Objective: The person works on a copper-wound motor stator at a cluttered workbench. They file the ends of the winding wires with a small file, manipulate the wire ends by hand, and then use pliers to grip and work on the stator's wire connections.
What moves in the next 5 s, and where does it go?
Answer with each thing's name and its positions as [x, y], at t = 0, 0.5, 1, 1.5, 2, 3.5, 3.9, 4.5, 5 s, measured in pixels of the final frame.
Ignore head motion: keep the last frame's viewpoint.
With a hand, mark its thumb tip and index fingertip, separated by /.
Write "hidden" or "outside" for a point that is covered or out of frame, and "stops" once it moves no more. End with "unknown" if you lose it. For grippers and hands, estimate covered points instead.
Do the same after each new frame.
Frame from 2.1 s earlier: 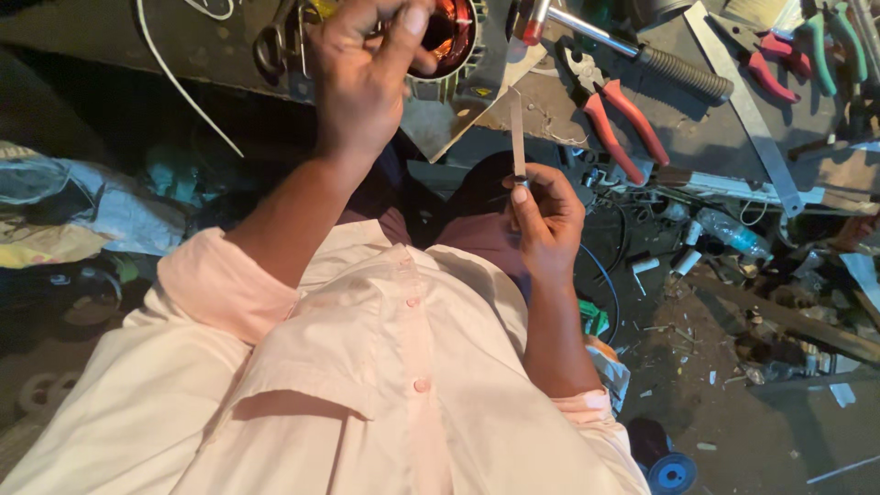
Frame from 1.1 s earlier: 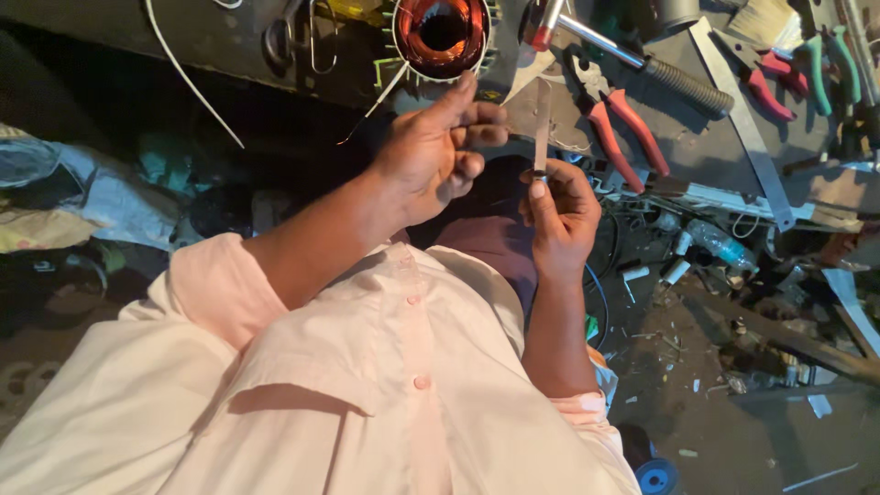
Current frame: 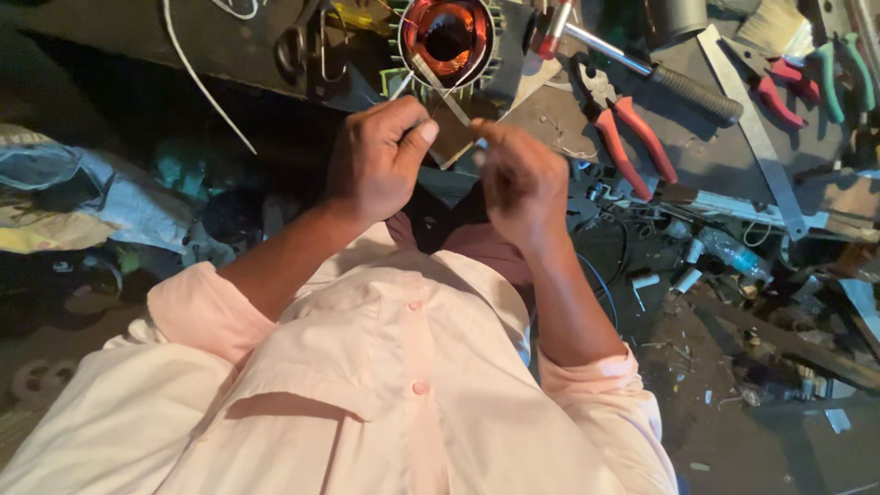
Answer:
small flat file with pale handle: [451, 104] [447, 137] [445, 141] [495, 126] [524, 146] [455, 126] [468, 120] [441, 131] [482, 91]
left hand: [431, 124]/[415, 133] [430, 130]/[410, 136] [427, 130]/[409, 137] [423, 89]/[418, 98] [454, 168]/[429, 146] [426, 130]/[414, 133] [431, 136]/[413, 139] [431, 132]/[418, 138] [428, 141]/[415, 144]
right hand: [486, 149]/[481, 124] [478, 173]/[472, 149] [475, 175]/[469, 156] [506, 171]/[505, 154] [530, 188]/[530, 172] [492, 164]/[483, 145] [489, 166]/[485, 146] [469, 162]/[461, 141] [500, 119]/[485, 107]

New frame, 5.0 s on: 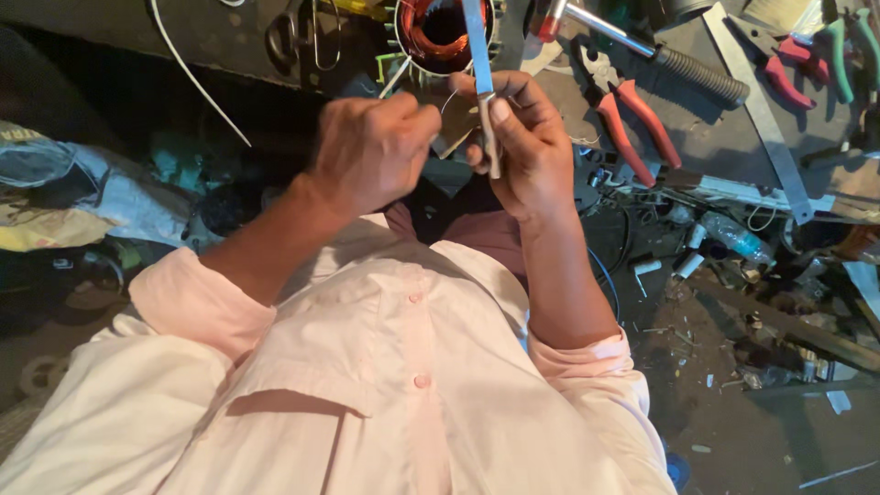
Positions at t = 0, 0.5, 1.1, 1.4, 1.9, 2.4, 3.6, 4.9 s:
small flat file with pale handle: [483, 76] [487, 69] [491, 68] [480, 102] [463, 113] [464, 89] [473, 72] [468, 90]
white-sleeved copper lead wire: [455, 89] [463, 76] [477, 90] [461, 80] stops
left hand: [427, 128]/[415, 132] [427, 65]/[435, 66] [468, 102]/[469, 118] [417, 154]/[411, 139] [430, 152]/[424, 146] [429, 148]/[425, 141] [438, 81]/[461, 79] [432, 158]/[425, 151]
right hand: [502, 105]/[486, 93] [502, 104]/[486, 85] [503, 115]/[497, 92] [505, 137]/[504, 117] [481, 140]/[478, 121] [487, 136]/[480, 113] [491, 105]/[470, 87] [484, 145]/[484, 124]

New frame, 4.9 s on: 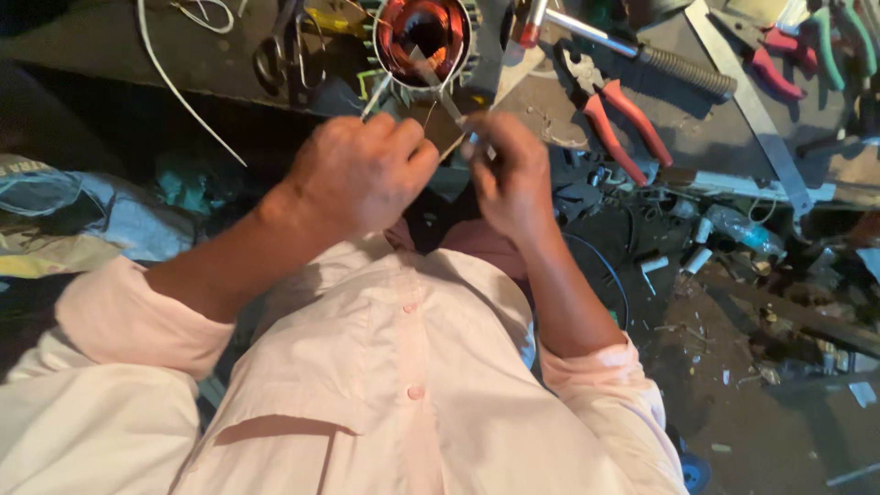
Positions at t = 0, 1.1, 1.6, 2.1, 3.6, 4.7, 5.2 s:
small flat file with pale handle: [447, 99] [625, 22] stops
white-sleeved copper lead wire: [439, 95] [457, 80] [455, 99] [459, 102] [471, 93] [461, 96] [456, 94]
left hand: [412, 170]/[405, 164] [330, 138]/[348, 98] [429, 123]/[429, 110] [442, 95]/[457, 67] [456, 94]/[461, 86] [448, 87]/[460, 84] [447, 89]/[462, 84]
right hand: [467, 154]/[465, 132] [463, 117]/[457, 94] [450, 131]/[465, 111] [459, 123]/[460, 115] [488, 83]/[486, 91] [473, 102]/[478, 95] [466, 102]/[474, 93]

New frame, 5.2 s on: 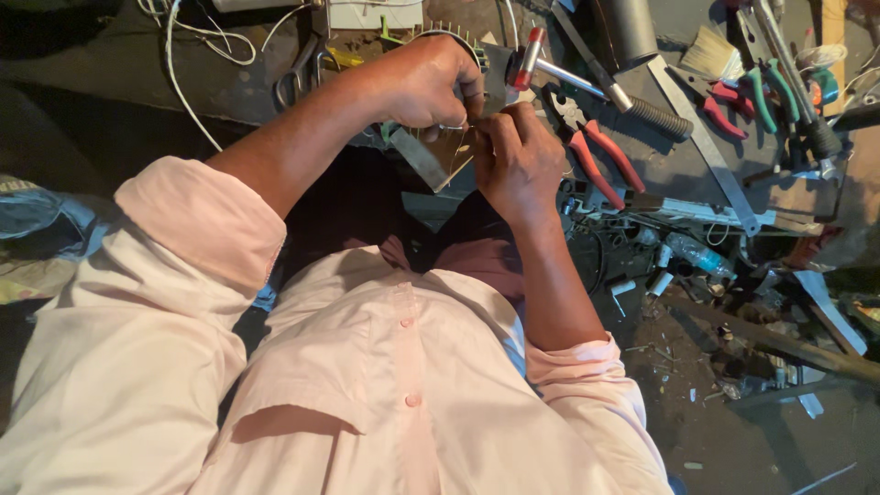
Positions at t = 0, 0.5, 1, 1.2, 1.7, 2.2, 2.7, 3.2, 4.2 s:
white-sleeved copper lead wire: [467, 125] [474, 119] [482, 130] [481, 131] [473, 138] stops
right hand: [475, 133]/[485, 125] [465, 142]/[479, 117] [483, 130]/[480, 143] [487, 136]/[482, 146] [474, 148]/[480, 142] [495, 141]/[495, 139] [481, 136]/[481, 142] [477, 166]/[494, 153] [473, 152]/[478, 145]

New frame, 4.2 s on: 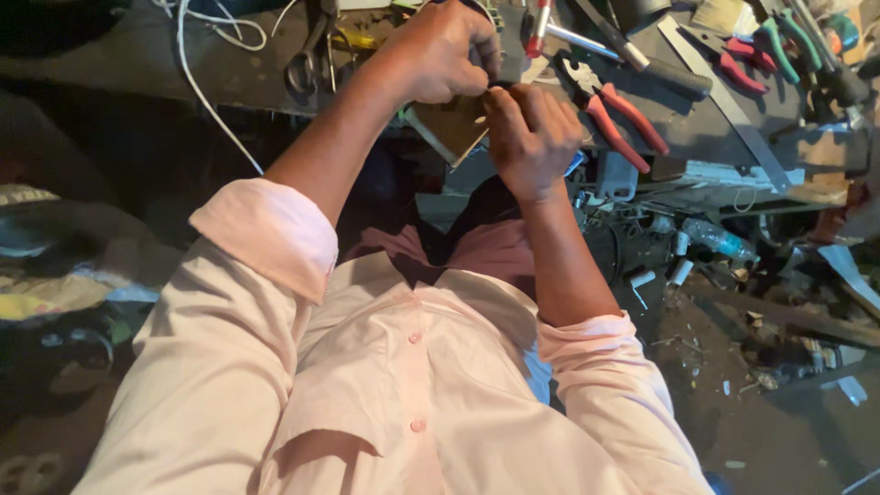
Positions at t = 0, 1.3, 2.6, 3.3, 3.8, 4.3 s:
red-handled combination pliers: [602, 103] [602, 103] [602, 103] [601, 112] [544, 194] [562, 159]
right hand: [490, 102]/[496, 91] [512, 98]/[504, 95] [496, 91]/[497, 98] [604, 155]/[636, 124] [542, 254]/[535, 214] [584, 205]/[570, 156]

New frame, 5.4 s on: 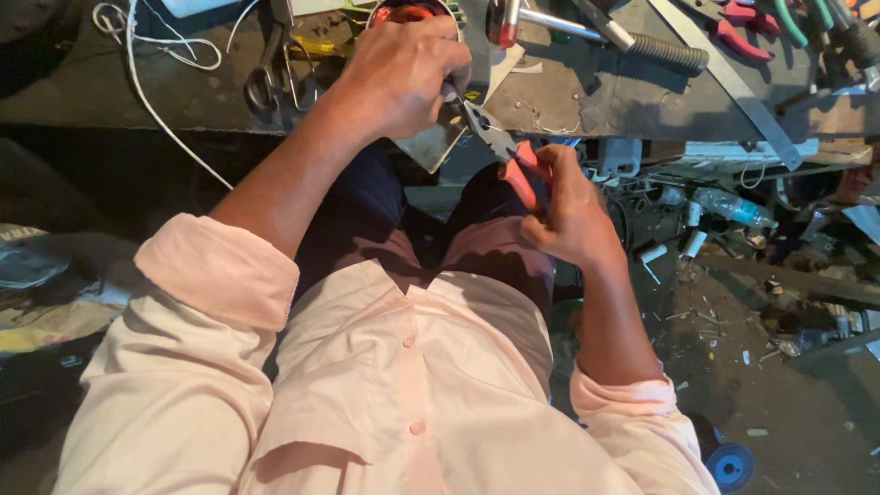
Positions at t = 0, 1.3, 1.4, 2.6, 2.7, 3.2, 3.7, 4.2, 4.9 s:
red-handled combination pliers: [518, 164] [514, 181] [503, 190] [508, 188] [504, 195] [510, 190] [542, 196] [521, 173] [494, 201]
right hand: [531, 218]/[537, 157] [526, 223]/[521, 172] [515, 227]/[501, 184] [523, 233]/[512, 203] [514, 233]/[508, 210] [525, 240]/[513, 189] [547, 248]/[531, 197] [527, 214]/[525, 175] [503, 256]/[495, 191]

